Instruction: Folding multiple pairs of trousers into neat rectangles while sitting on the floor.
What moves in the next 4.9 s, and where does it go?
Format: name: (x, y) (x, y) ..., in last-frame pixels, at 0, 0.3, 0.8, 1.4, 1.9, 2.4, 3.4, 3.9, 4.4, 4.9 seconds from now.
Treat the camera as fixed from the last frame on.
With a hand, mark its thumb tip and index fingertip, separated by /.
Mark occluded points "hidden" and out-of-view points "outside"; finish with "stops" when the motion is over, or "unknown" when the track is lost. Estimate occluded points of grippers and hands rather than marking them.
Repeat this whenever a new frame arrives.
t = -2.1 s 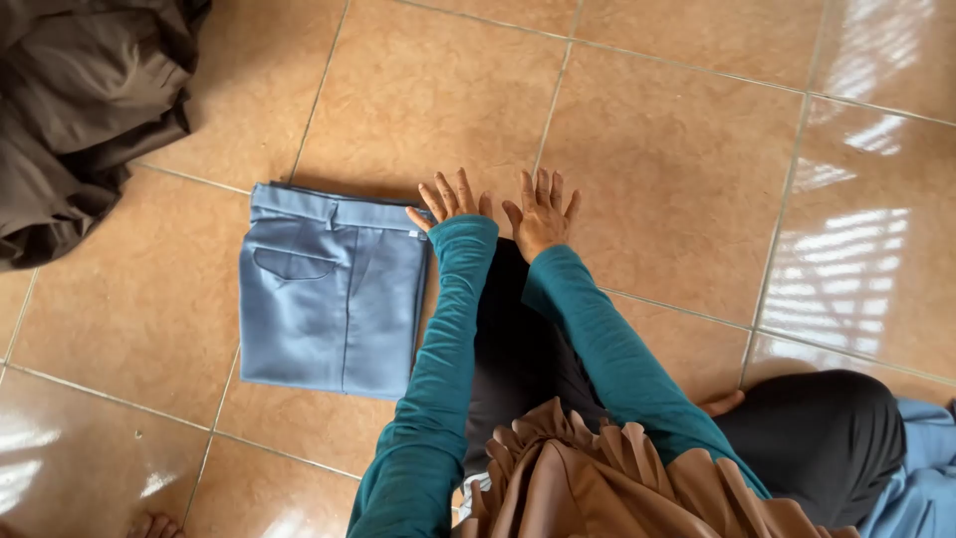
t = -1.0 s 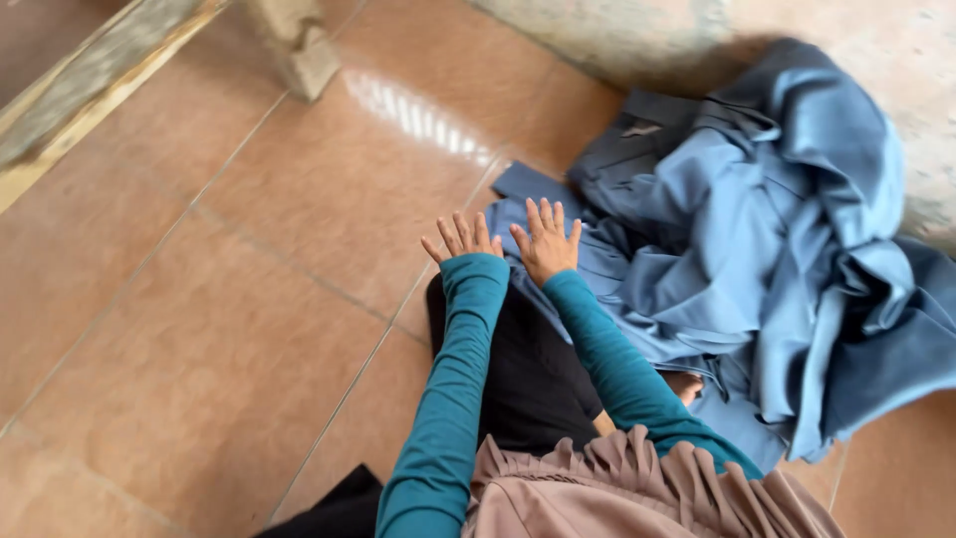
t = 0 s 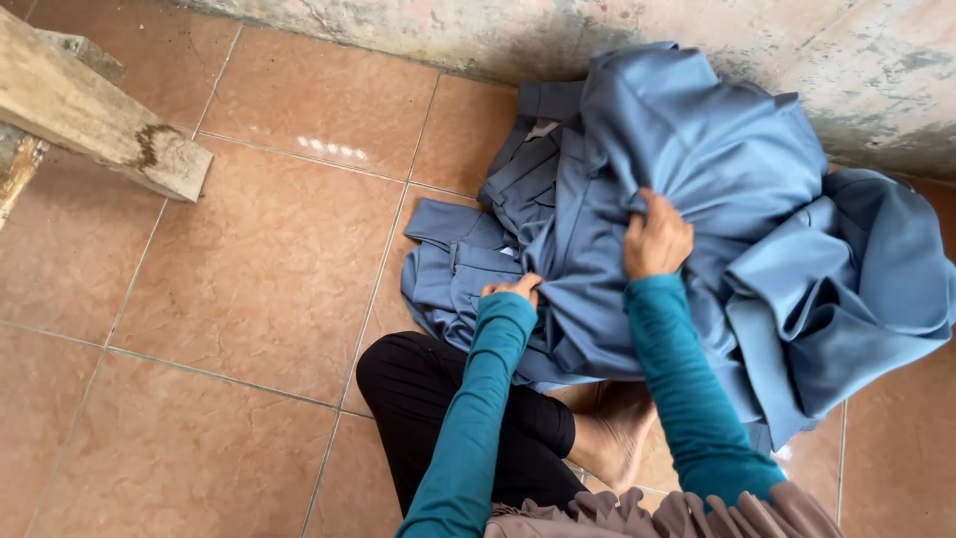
blue trousers: (739, 224) (699, 261) (679, 278) (667, 273) (522, 274) (494, 302) (447, 312) (421, 309) (352, 344) (352, 332)
left hand: (535, 292)/(539, 285) (477, 261)/(480, 252) (452, 252)/(438, 233) (478, 249)/(456, 228) (396, 299)/(372, 291) (387, 258)/(383, 246) (321, 307)/(324, 324) (305, 357)/(307, 376) (147, 407)/(209, 364) (185, 366)/(192, 381)
right hand: (636, 216)/(641, 193) (546, 280)/(538, 261) (573, 290)/(575, 269) (641, 271)/(667, 244) (415, 351)/(406, 315) (505, 182)/(510, 162) (379, 231)/(391, 222) (359, 247)/(368, 230) (201, 417)/(200, 416) (354, 443)/(311, 409)

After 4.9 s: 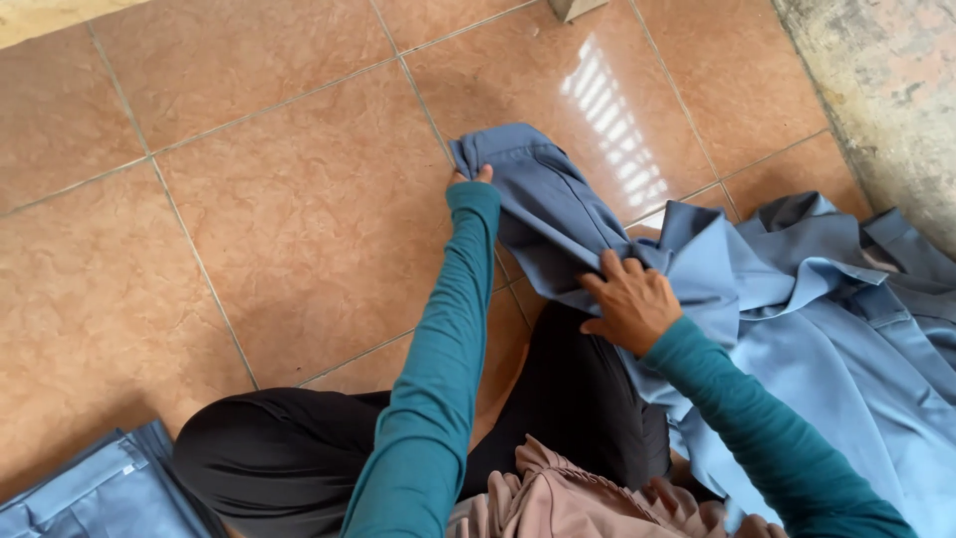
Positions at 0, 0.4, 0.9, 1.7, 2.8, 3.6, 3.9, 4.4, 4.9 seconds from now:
blue trousers: (635, 262) (571, 239) (453, 218) (437, 260) (445, 271) (325, 264) (310, 274) (274, 274) (209, 298)
left hand: (497, 152)/(472, 163) (403, 148)/(385, 175) (207, 187)/(217, 224) (382, 299)/(387, 303) (381, 286)/(396, 286) (246, 346)/(221, 340) (292, 317)/(258, 294) (304, 274)/(278, 256) (323, 262)/(315, 269)
right hand: (586, 329)/(591, 278) (559, 240)/(565, 240) (451, 213)/(459, 211) (491, 216)/(459, 210) (670, 237)/(662, 209) (518, 298)/(508, 288) (549, 223)/(563, 203) (534, 241)/(541, 209) (506, 258)/(508, 235)

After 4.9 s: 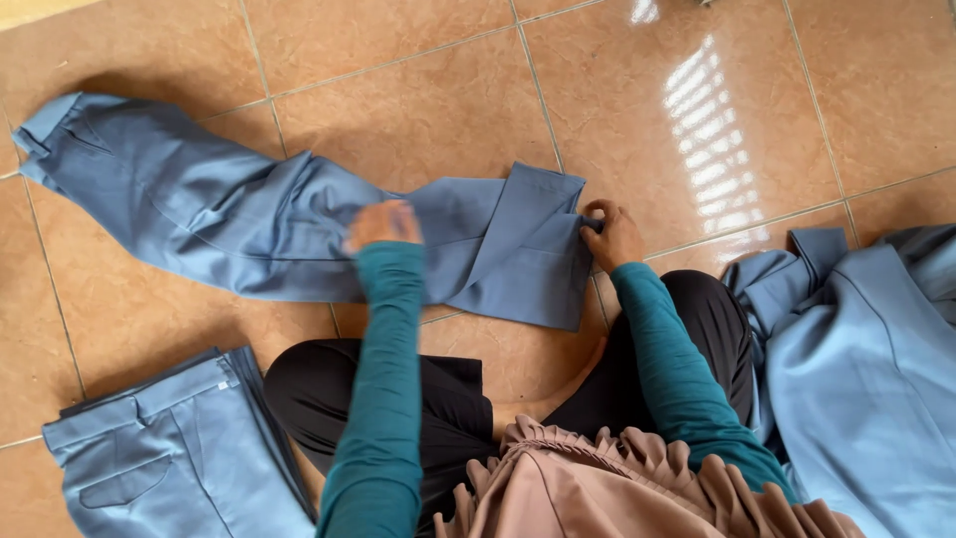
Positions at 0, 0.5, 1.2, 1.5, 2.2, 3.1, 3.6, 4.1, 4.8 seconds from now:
blue trousers: (306, 221) (320, 217) (347, 211) (342, 205) (351, 205) (346, 202) (344, 213) (395, 201) (375, 196)
left hand: (409, 205)/(400, 211) (478, 156)/(442, 144) (483, 228)/(488, 194) (324, 203)/(322, 174) (617, 302)/(635, 288) (425, 245)/(443, 265) (433, 278)/(433, 299) (492, 278)/(497, 271) (396, 230)/(406, 234)
right hand: (583, 231)/(590, 208) (603, 223)/(618, 212) (650, 211)/(648, 174) (658, 192)/(671, 144) (622, 213)/(639, 202) (628, 230)/(645, 189) (618, 237)/(651, 229) (699, 198)/(738, 134) (645, 239)/(661, 194)

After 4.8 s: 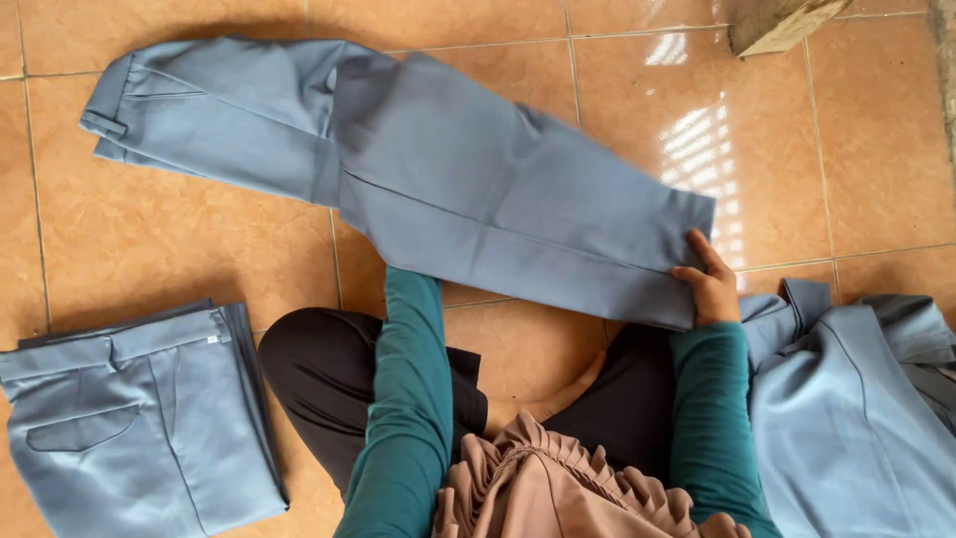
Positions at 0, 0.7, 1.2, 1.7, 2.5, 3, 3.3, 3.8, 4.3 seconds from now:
blue trousers: (403, 172) (404, 185) (406, 180) (432, 195) (453, 193) (435, 190) (448, 192) (512, 182) (548, 204)
left hand: (416, 211)/(424, 216) (342, 241)/(314, 260) (488, 145)/(497, 133) (465, 130)/(464, 110) (468, 101)/(459, 100) (518, 135)/(511, 130) (529, 131)/(526, 114) (543, 225)/(542, 201) (587, 302)/(611, 272)
right hand: (673, 270)/(698, 228) (673, 261)/(679, 232) (690, 250)/(702, 227) (706, 259)/(709, 234) (704, 259)/(707, 234) (692, 259)/(697, 236) (695, 254)/(721, 223) (791, 251)/(796, 211) (759, 222)/(766, 177)

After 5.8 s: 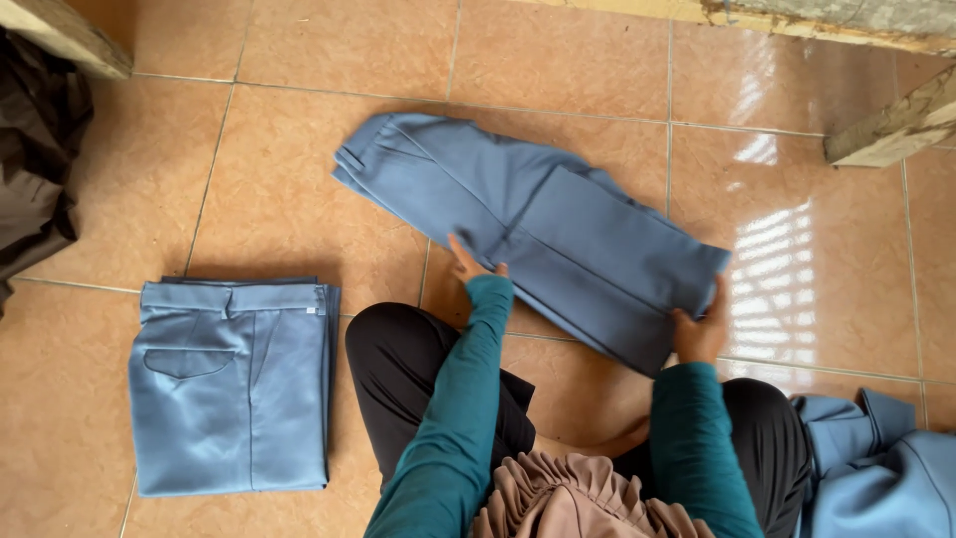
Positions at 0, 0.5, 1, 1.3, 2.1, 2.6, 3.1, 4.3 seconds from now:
blue trousers: (538, 232) (582, 280) (596, 290) (607, 298) (596, 289) (565, 247) (549, 235) (549, 235)
left hand: (501, 264)/(448, 239) (548, 294)/(547, 306) (437, 254)/(431, 244) (491, 314)/(482, 304) (467, 258)/(456, 237) (403, 236)/(366, 228) (487, 229)/(489, 215) (579, 218)/(566, 187)
right hand: (678, 310)/(723, 271) (593, 298)/(600, 270) (562, 320)/(586, 271) (564, 327)/(592, 282) (569, 326)/(577, 300) (609, 312)/(623, 286) (583, 300)/(583, 277) (748, 269)/(785, 260)

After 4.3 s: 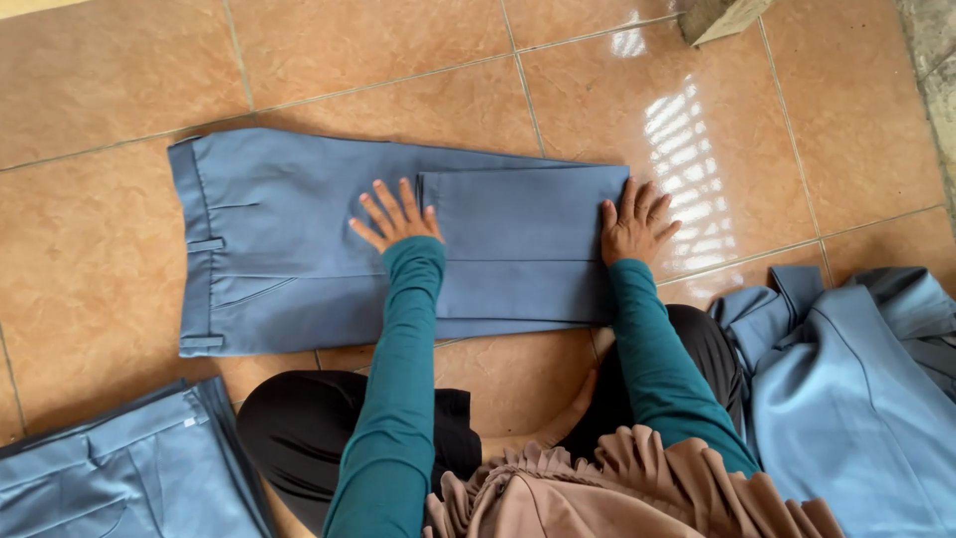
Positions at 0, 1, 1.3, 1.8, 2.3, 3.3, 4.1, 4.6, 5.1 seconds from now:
blue trousers: (403, 242) (403, 242) (402, 233) (465, 292) (470, 263) (431, 293) (476, 280) (476, 280) (494, 287)
left hand: (430, 208)/(403, 181) (473, 289)/(448, 259) (492, 328)/(438, 281) (524, 325)/(506, 284) (541, 355)/(530, 333) (339, 305)/(323, 294) (490, 280)/(480, 248) (421, 251)/(402, 224) (438, 313)/(385, 289)
right hand: (604, 201)/(632, 179) (604, 241)/(626, 221) (603, 253)/(627, 235) (680, 312)/(678, 289) (466, 287)/(481, 249) (485, 311)/(489, 277) (500, 267)/(512, 236) (563, 226)/(591, 199) (538, 295)/(548, 262)

